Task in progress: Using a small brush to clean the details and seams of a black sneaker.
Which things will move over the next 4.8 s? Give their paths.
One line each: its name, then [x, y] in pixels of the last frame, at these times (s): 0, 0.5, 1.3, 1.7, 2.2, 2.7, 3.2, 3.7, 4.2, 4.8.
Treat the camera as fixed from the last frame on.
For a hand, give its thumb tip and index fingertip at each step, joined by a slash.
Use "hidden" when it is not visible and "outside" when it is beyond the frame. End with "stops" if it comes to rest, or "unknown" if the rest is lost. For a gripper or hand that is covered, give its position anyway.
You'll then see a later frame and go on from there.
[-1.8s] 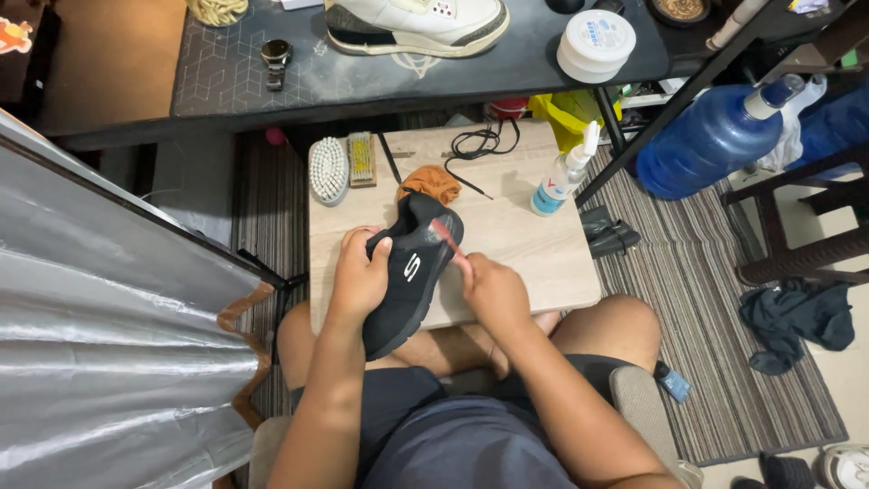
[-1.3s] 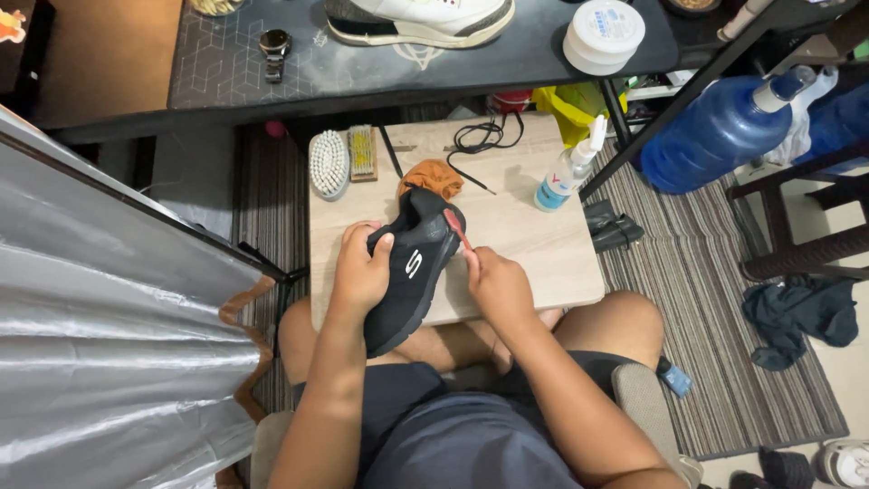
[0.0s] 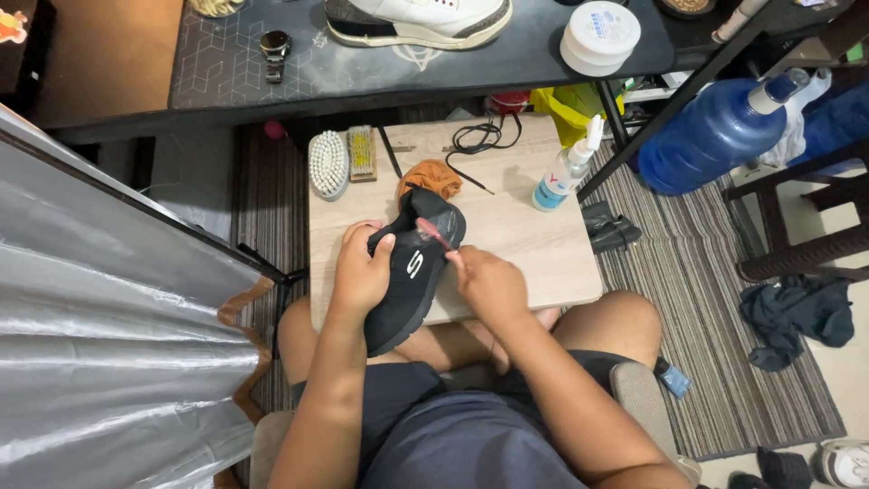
red toothbrush: [449, 247] [482, 225] [466, 236] [495, 233] [468, 237] [473, 234] [492, 232] [455, 235] [458, 238] [480, 232]
left hand: [389, 233]/[384, 237] [393, 237]/[385, 238] [416, 253]/[395, 242] [414, 261]/[392, 245] [412, 260]/[395, 250] [409, 260]/[395, 248] stops
right hand: [452, 256]/[466, 267] [487, 223]/[487, 230] [480, 220]/[486, 243] [510, 217]/[516, 241] [479, 219]/[488, 240] [482, 214]/[490, 238] [501, 214]/[511, 236] [465, 218]/[477, 238] [467, 222]/[476, 244] [490, 214]/[500, 236]

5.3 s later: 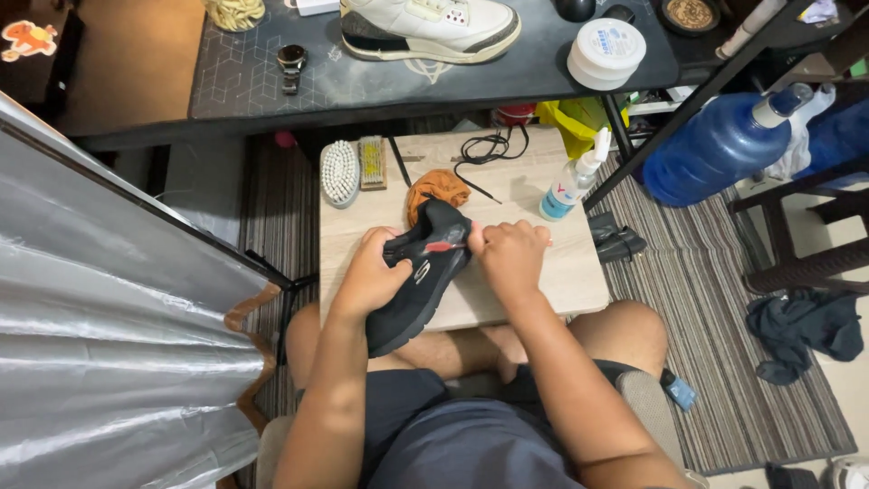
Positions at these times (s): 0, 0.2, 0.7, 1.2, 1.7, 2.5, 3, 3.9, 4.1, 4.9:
black sneaker with white S logo: [417, 277] [416, 274] [434, 281] [441, 284] [441, 284] [442, 283] [445, 283] [438, 284] stops
red toothbrush: [464, 243] [488, 235] [478, 243] [453, 269] [452, 265] [452, 268] [469, 253] [487, 239] [479, 242] [454, 257]
left hand: [410, 264]/[399, 248] [409, 260]/[397, 246] [419, 262]/[405, 253] [419, 261]/[412, 255] [419, 259]/[415, 255] [416, 260]/[414, 257] [418, 261]/[416, 257] [407, 262]/[405, 261] stops
right hand: [474, 228]/[488, 247] [500, 220]/[514, 243] [487, 253]/[481, 244] [461, 281]/[456, 273] [463, 283]/[459, 269] [461, 285]/[457, 276] [475, 268]/[477, 257] [493, 249]/[491, 244] [486, 255]/[482, 248] [462, 271]/[462, 263]

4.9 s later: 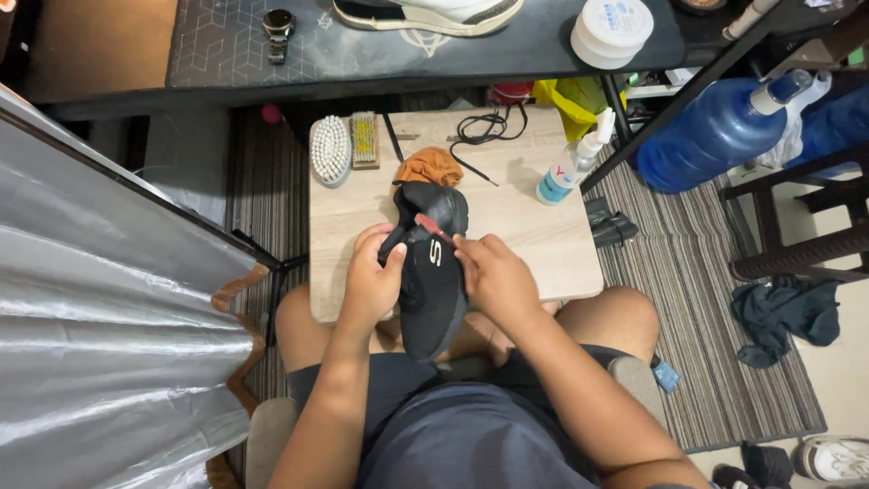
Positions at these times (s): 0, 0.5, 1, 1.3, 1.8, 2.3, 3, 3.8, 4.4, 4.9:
red toothbrush: [448, 240] [467, 214] [470, 216] [457, 229] [464, 227] [469, 213] [460, 208] [458, 208] [458, 215] [468, 230]
right hand: [457, 254]/[456, 246] [473, 226]/[470, 219] [475, 228]/[474, 222] [463, 242]/[464, 234] [471, 240]/[472, 234] [475, 228]/[474, 220] [465, 218]/[467, 214] [464, 215]/[467, 211] [464, 225]/[467, 219] [479, 260]/[481, 239]

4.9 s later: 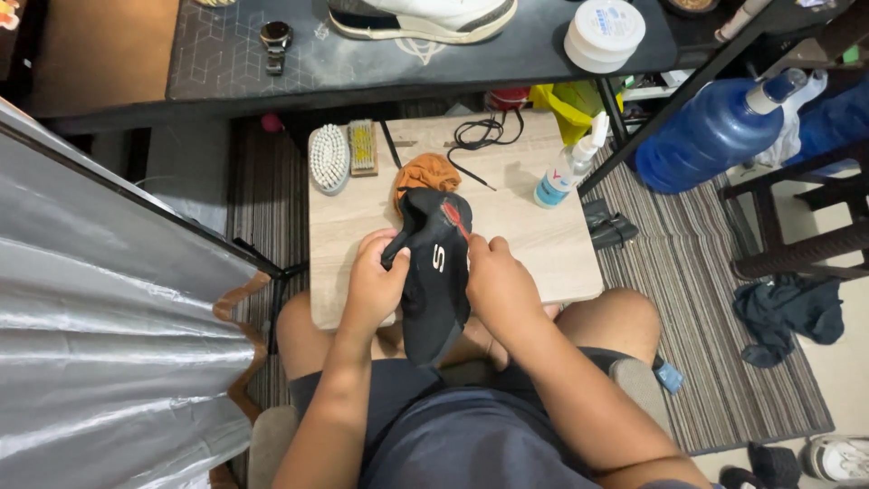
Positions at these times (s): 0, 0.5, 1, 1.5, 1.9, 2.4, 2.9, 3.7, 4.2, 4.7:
red toothbrush: [466, 235] [469, 225] [467, 210] [463, 213] [466, 241] [455, 231] [447, 215] [452, 229] [452, 222] [446, 209]
left hand: [405, 249]/[400, 249] [406, 252]/[401, 250] [411, 254]/[407, 250] [413, 258]/[409, 254] [406, 262]/[402, 263] stops
right hand: [478, 264]/[479, 244] [470, 244]/[476, 243] [471, 236]/[471, 209] [468, 245]/[465, 210] [476, 278]/[472, 241] [467, 267]/[458, 228] [458, 247]/[448, 214] [463, 262]/[455, 229] [460, 251]/[458, 222] [451, 241]/[451, 209]

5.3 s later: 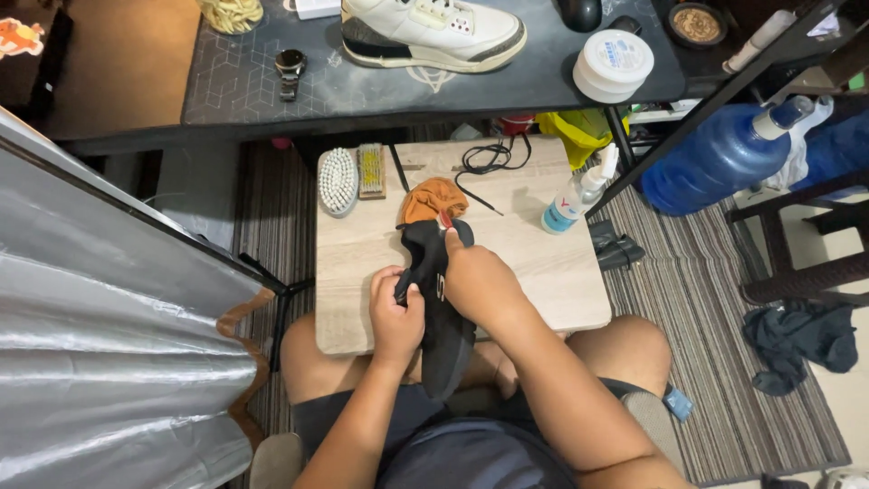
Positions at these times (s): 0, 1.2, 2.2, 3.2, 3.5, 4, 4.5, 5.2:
black sneaker with white S logo: [440, 304] [438, 305] [426, 311] [428, 315] [433, 311] [432, 312] [431, 318] [434, 325]
red toothbrush: [452, 235] [445, 242] [509, 265] [499, 281] [464, 315] [466, 306] [456, 311] [453, 312]
left hand: [411, 286]/[407, 287] [409, 287]/[406, 287] [378, 313]/[371, 320] [382, 322]/[374, 328] [383, 314]/[382, 321] [391, 315]/[383, 326] [395, 313]/[388, 323] [402, 317]/[393, 326]
right hand: [459, 269]/[455, 236] [451, 270]/[447, 239] [528, 290]/[513, 262] [515, 311]/[503, 292] [492, 345]/[473, 322] [484, 337]/[471, 324] [475, 343]/[461, 329] [475, 340]/[465, 330]

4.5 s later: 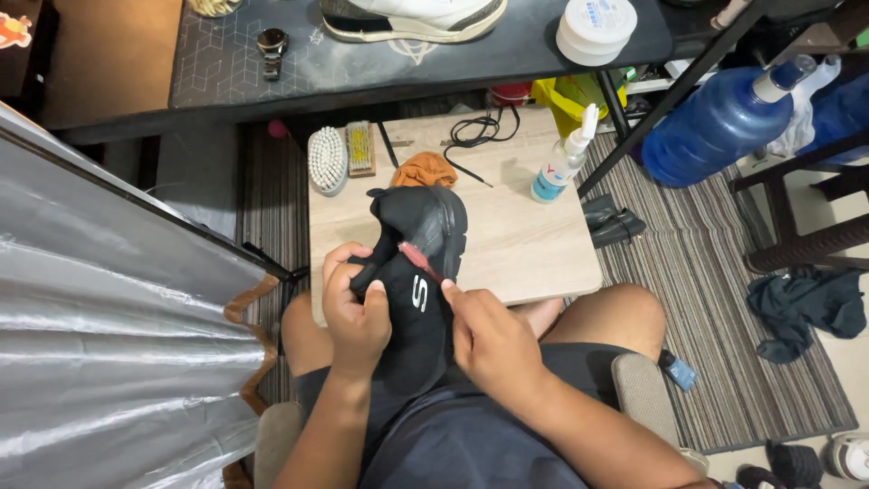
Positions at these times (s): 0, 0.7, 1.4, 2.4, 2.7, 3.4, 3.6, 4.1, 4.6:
black sneaker with white S logo: [414, 285] [418, 292] [418, 289] [417, 272] [418, 271] [415, 270] stops
red toothbrush: [440, 278] [437, 280] [440, 279] [481, 255] [477, 252] [471, 241] [454, 242] [456, 241] [487, 235]
left hand: [379, 282]/[372, 292] [386, 285]/[378, 294] [390, 280]/[383, 287] [409, 249]/[413, 233] [421, 255]/[417, 243] [411, 244]/[404, 243] [409, 242]/[401, 243] stops
right hand: [459, 310]/[445, 295] [460, 307]/[450, 297] [457, 303]/[445, 294] [491, 256]/[487, 259] [480, 242]/[489, 261] [485, 224]/[492, 249] [467, 223]/[476, 247] [471, 221]/[477, 244] [497, 220]/[504, 243]

